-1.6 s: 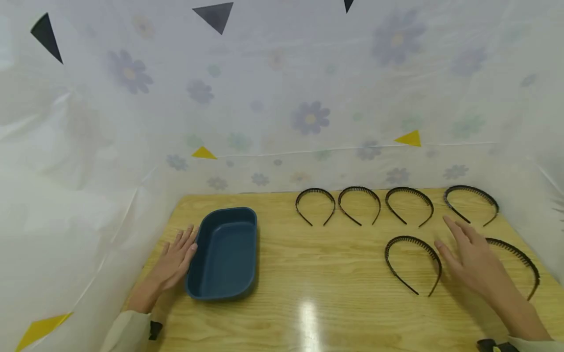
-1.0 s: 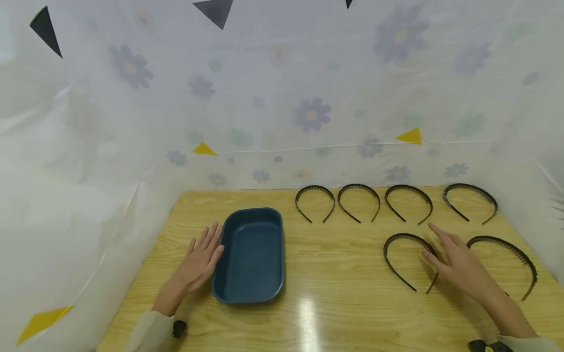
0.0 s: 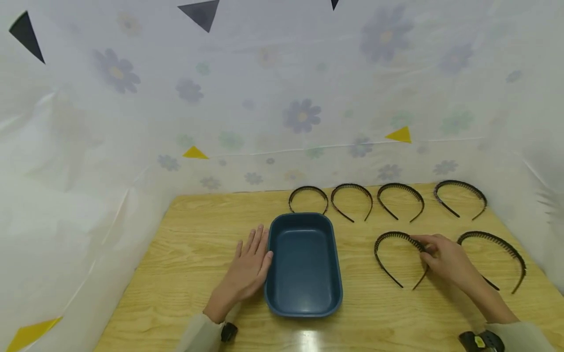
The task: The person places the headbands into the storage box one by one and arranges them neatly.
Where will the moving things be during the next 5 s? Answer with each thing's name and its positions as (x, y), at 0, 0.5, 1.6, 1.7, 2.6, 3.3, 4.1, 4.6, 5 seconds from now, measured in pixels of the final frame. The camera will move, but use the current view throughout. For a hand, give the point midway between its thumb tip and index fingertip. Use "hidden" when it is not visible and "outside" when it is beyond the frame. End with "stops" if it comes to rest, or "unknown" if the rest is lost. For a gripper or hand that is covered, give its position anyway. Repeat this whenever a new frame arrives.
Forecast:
dark blue storage box: (289, 260) (313, 261) stops
black toothed headband: (403, 257) (402, 255) (383, 229) (380, 228) (361, 211) (349, 215) (331, 226) (320, 232) (315, 237)
right hand: (419, 246) (419, 245) (405, 222) (402, 220) (382, 201) (369, 207) (351, 215) (340, 220) (331, 224)

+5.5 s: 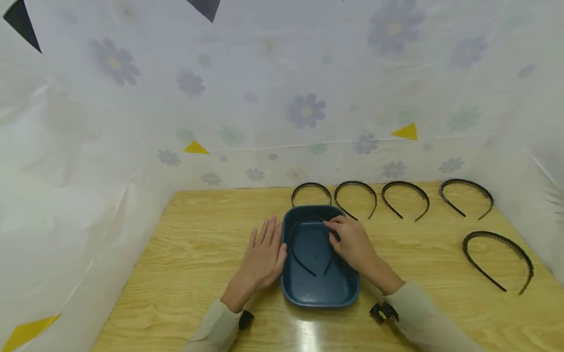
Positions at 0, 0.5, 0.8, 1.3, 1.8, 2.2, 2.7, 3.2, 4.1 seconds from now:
right hand: (328, 228) (327, 232) (326, 232) (325, 231) (341, 222) (364, 220) (406, 207) (451, 202) (509, 220)

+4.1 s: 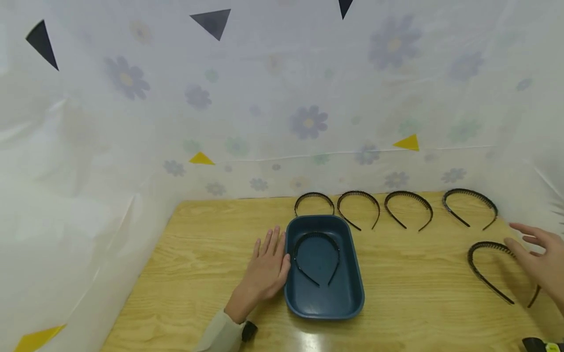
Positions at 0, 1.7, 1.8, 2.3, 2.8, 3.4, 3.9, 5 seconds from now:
black toothed headband: (504, 271) (491, 264) (491, 264) (483, 257) (475, 252) (459, 245) (443, 239) (404, 226)
right hand: (514, 229) (512, 255) (517, 254) (513, 249) (503, 242) (482, 237) (467, 232) (425, 216)

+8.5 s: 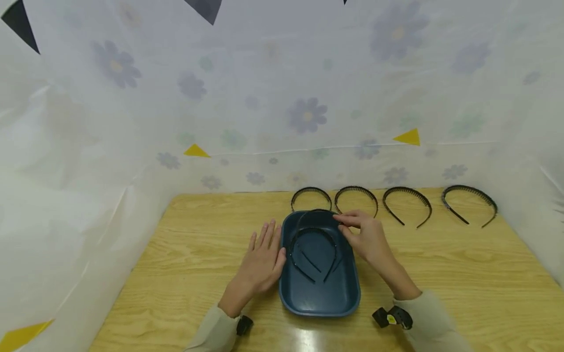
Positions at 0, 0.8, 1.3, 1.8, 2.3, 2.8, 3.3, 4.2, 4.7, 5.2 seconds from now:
black toothed headband: (319, 238) (313, 249) stops
right hand: (340, 222) (330, 230) (327, 231) (326, 233) (326, 231) (326, 231) (329, 231) (327, 234) (324, 231) (337, 220)

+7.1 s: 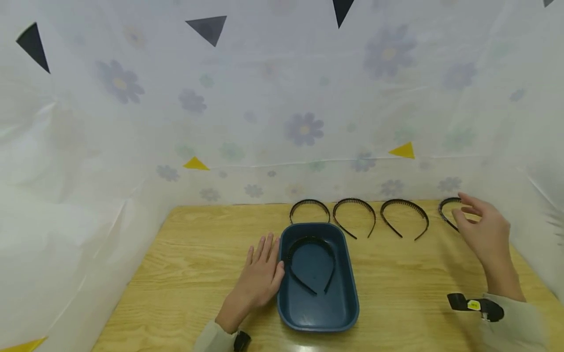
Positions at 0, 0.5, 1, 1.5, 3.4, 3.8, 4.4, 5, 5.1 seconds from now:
black toothed headband: (465, 215) (465, 215) (465, 215) (466, 216) hidden (462, 229) (463, 220) (455, 220) (453, 221)
right hand: (461, 202) (482, 208) (490, 214) (492, 220) unknown

